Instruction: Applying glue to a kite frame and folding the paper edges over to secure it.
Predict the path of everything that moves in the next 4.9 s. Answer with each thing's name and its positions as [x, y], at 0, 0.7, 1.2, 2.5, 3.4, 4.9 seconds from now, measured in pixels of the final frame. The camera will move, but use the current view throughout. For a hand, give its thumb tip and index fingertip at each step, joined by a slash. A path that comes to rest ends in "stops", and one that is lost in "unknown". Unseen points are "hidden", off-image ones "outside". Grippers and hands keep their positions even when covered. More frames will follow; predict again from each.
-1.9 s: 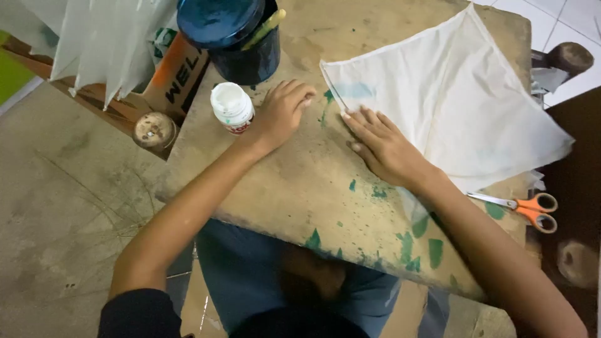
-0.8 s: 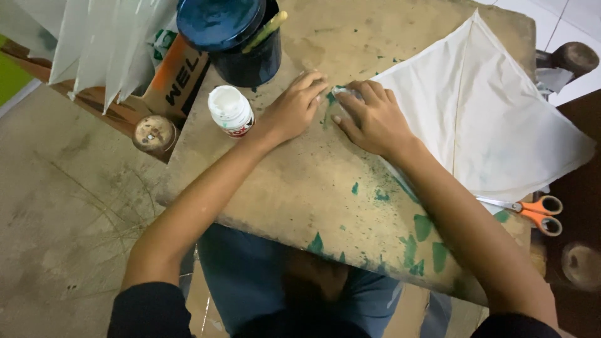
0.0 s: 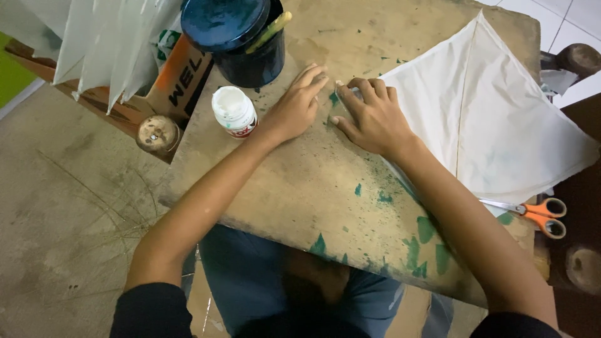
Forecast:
left hand: [314, 93]/[328, 78] [313, 95]/[327, 81] [315, 95]/[329, 82] [325, 106]/[340, 90] [332, 101]/[340, 80] [360, 130]/[360, 114]
right hand: [332, 118]/[339, 88] [333, 118]/[339, 90] [335, 118]/[340, 88] [341, 133]/[343, 100] [377, 155]/[374, 125] [396, 178]/[395, 147]

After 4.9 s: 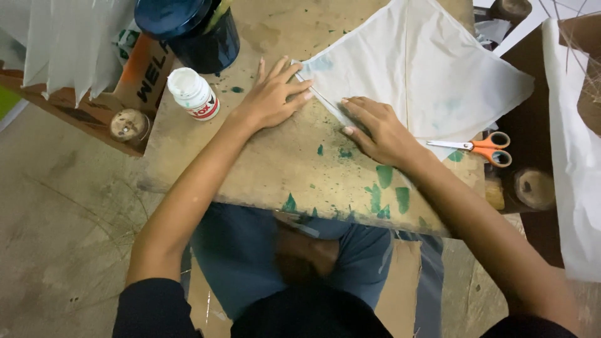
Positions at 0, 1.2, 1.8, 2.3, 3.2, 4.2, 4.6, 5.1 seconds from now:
white glue jar with red label: [194, 94] [194, 94] [194, 94] [194, 94] [194, 94] [194, 94] [193, 97] [221, 108]
left hand: [311, 94]/[313, 82] [306, 110]/[321, 96] [305, 112]/[319, 100] [304, 112]/[324, 97] [314, 110]/[322, 97] [176, 79]/[181, 56] [166, 84]/[177, 72] [208, 96]/[228, 89]
right hand: [345, 128]/[341, 101] [352, 118]/[344, 106] [355, 118]/[347, 110] [352, 123]/[339, 114] [384, 138]/[369, 100] [239, 72]/[211, 56] [208, 107]/[192, 92] [244, 139]/[236, 126]

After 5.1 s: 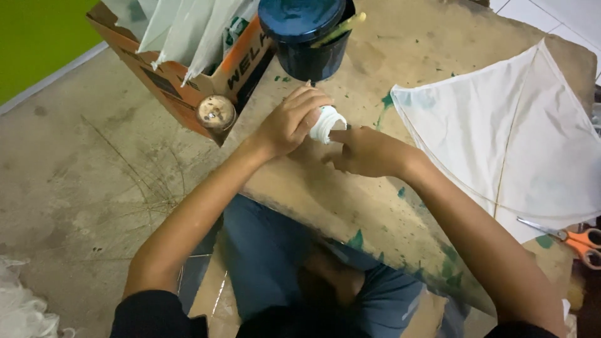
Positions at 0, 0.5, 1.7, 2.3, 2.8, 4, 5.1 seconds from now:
white glue jar with red label: [323, 123] [325, 125] [322, 114] [303, 106] stops
left hand: [317, 109]/[334, 104] [320, 114]/[338, 109] [312, 99]/[333, 96] [301, 69]/[314, 49] [401, 117]/[411, 99] [411, 158]/[461, 140] [410, 159]/[445, 138]
right hand: [334, 159]/[324, 141] [336, 170]/[321, 146] [342, 157]/[327, 131] [369, 149]/[358, 118] [422, 160]/[407, 144] [443, 196]/[444, 168] [446, 213]/[451, 174]

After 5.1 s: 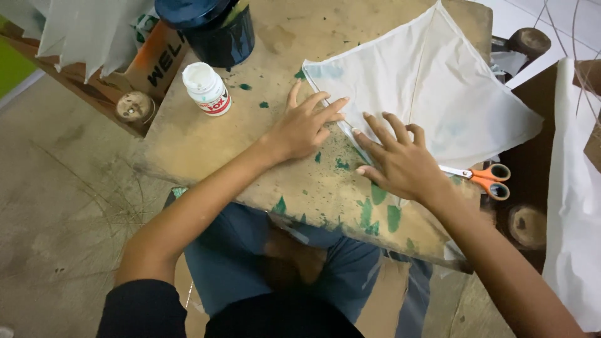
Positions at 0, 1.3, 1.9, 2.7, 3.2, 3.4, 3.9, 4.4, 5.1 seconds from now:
white paper kite with bamboo frame: [419, 92] [419, 92] [419, 92] [419, 92] [391, 82] [390, 74] [387, 72] stops
left hand: [321, 127]/[348, 102] [324, 129]/[346, 108] [325, 132]/[344, 110] [327, 134]/[346, 109] [310, 120]/[329, 94] [306, 119]/[326, 96] [313, 122]/[336, 103] [316, 122]/[339, 103] [319, 122]/[340, 111]
right hand: [356, 171]/[357, 134] [362, 195]/[364, 155] [390, 210]/[396, 174] [393, 221]/[397, 185] [367, 188]/[374, 144] [375, 170]/[383, 132] [367, 160]/[370, 121] [372, 158]/[375, 116] [370, 161]/[367, 128]

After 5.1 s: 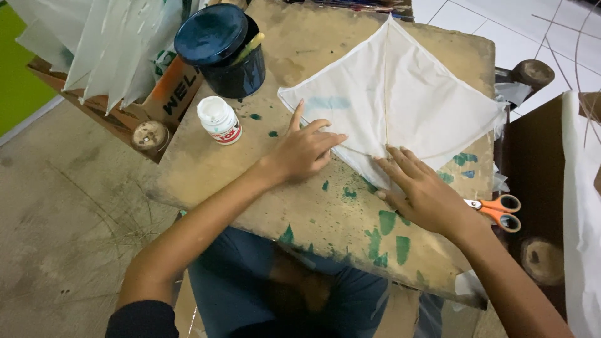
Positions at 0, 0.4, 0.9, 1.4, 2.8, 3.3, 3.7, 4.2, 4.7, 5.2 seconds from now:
left hand: [326, 151]/[347, 140] [331, 158]/[344, 150] [335, 159]/[343, 149] [335, 160]/[340, 151] [350, 174]/[356, 161] [371, 184]/[383, 170] [382, 178]/[391, 174] [396, 191]/[399, 180] [400, 178]/[398, 179] [402, 182]/[404, 179]
right hand: [377, 191]/[373, 158] [376, 204]/[373, 172] [375, 210]/[374, 177] [378, 223]/[377, 186] [408, 236]/[400, 189] [424, 221]/[422, 172] [427, 210]/[425, 185] [426, 203]/[431, 175] [425, 205]/[431, 178] [430, 210]/[433, 180]

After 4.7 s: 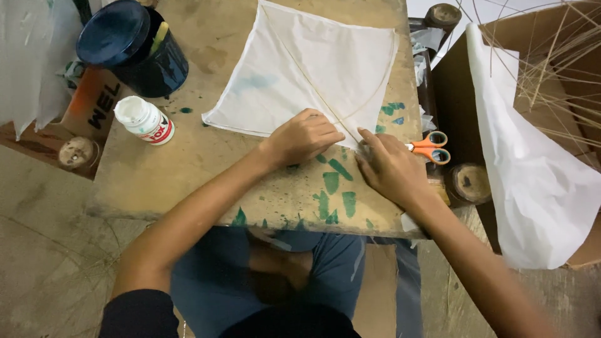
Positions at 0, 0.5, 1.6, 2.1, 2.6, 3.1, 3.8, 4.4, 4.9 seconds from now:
left hand: [336, 139]/[335, 140] [340, 142]/[342, 139] [348, 143]/[352, 132] [342, 144]/[341, 135] [351, 148]/[350, 145] [351, 145]/[349, 128] [318, 151]/[314, 142] [307, 150]/[307, 141] [308, 141]/[314, 133]
right hand: [362, 158]/[360, 131] [366, 161]/[362, 133] [368, 153]/[364, 133] [367, 162]/[366, 140] [367, 154]/[364, 130] [370, 154]/[368, 126] [352, 150]/[347, 128] [347, 154]/[341, 126] [343, 142]/[338, 119]

